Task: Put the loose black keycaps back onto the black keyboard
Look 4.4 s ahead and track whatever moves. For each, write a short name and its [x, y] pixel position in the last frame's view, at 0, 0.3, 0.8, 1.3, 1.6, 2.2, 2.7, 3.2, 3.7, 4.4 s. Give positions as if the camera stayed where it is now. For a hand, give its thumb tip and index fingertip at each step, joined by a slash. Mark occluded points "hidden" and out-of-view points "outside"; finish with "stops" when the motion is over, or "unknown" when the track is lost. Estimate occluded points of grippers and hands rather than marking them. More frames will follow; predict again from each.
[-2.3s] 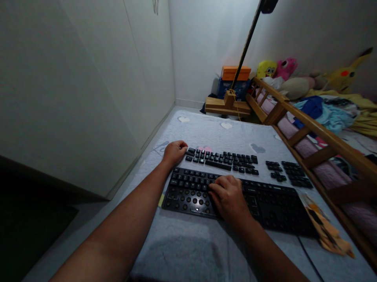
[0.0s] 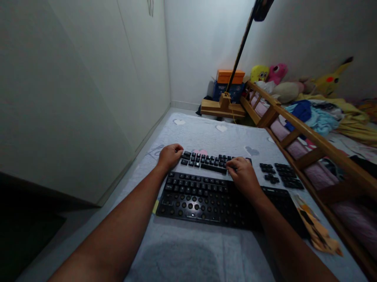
black keycap: [220, 157] [220, 157] [220, 156] [220, 156] [218, 154] [211, 192] stops
right hand: [228, 167]/[225, 166] [224, 155]/[222, 154] [221, 156]/[219, 156] [220, 156]/[219, 156] [220, 155]/[217, 154] [214, 196]/[210, 192] [214, 195]/[210, 193] [215, 194]/[211, 195] [213, 190]/[211, 195] [213, 194]/[209, 194]

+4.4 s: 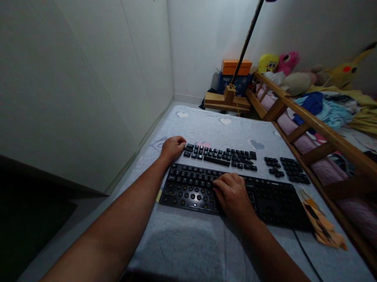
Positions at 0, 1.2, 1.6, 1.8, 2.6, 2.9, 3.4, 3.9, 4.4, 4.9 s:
black keycap: [229, 150] [229, 150] [229, 150] [229, 149] [228, 147] [224, 183] [221, 184] stops
right hand: [216, 186]/[212, 186] [235, 160]/[231, 160] [231, 148]/[229, 148] [230, 149]/[228, 148] [230, 148]/[228, 150] [226, 184]/[224, 187] [223, 184]/[220, 188] [222, 184]/[221, 186] [222, 182]/[219, 186] [220, 181]/[218, 186]

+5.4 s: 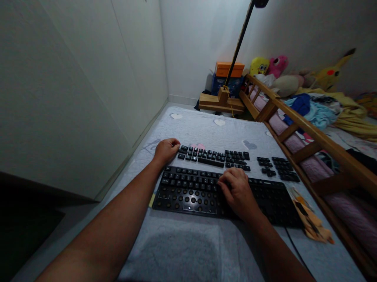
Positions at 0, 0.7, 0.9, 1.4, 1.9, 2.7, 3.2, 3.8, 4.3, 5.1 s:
black keycap: [227, 152] [227, 152] [227, 152] [227, 151] [228, 150] [219, 187] stops
right hand: [220, 181]/[219, 185] [231, 152]/[229, 152] [229, 151]/[228, 150] [226, 151]/[225, 151] [229, 152]/[227, 152] [222, 188]/[219, 187] [221, 190]/[218, 188] [220, 190]/[218, 190] stops

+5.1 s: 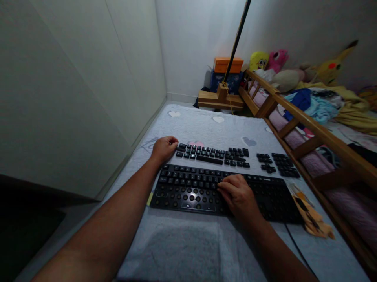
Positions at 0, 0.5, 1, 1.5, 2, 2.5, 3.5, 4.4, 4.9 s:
black keycap: [230, 150] [230, 150] [230, 150] [230, 150] [230, 150] [230, 148] [227, 184] stops
right hand: [219, 188]/[216, 188] [219, 188]/[218, 195] [231, 184]/[224, 182] [237, 152]/[234, 152] [231, 149]/[230, 147] [231, 149]/[229, 150] [228, 185]/[226, 188] [226, 184]/[223, 186] [227, 184]/[223, 187]

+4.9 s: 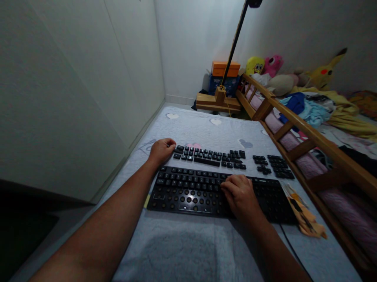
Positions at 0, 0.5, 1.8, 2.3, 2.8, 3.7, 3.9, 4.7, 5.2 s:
right hand: [224, 186]/[220, 188] [222, 187]/[219, 192] [222, 188]/[219, 189] [223, 188]/[220, 189] [240, 173]/[236, 173] [232, 151]/[230, 150] [232, 151]/[230, 151] [232, 146]/[231, 148] [231, 151]/[230, 152]

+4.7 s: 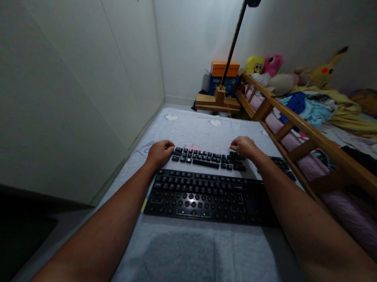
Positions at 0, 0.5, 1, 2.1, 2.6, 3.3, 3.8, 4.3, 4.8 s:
black keycap: [232, 153] [230, 152] [240, 145] [226, 190] stops
right hand: [231, 148]/[231, 149] [230, 153]/[229, 153] [239, 146]/[239, 146] [228, 194]/[225, 192] [228, 193]/[226, 194] [229, 191]/[227, 195] [228, 190]/[227, 197] [227, 190]/[226, 196] [244, 175]/[241, 177]

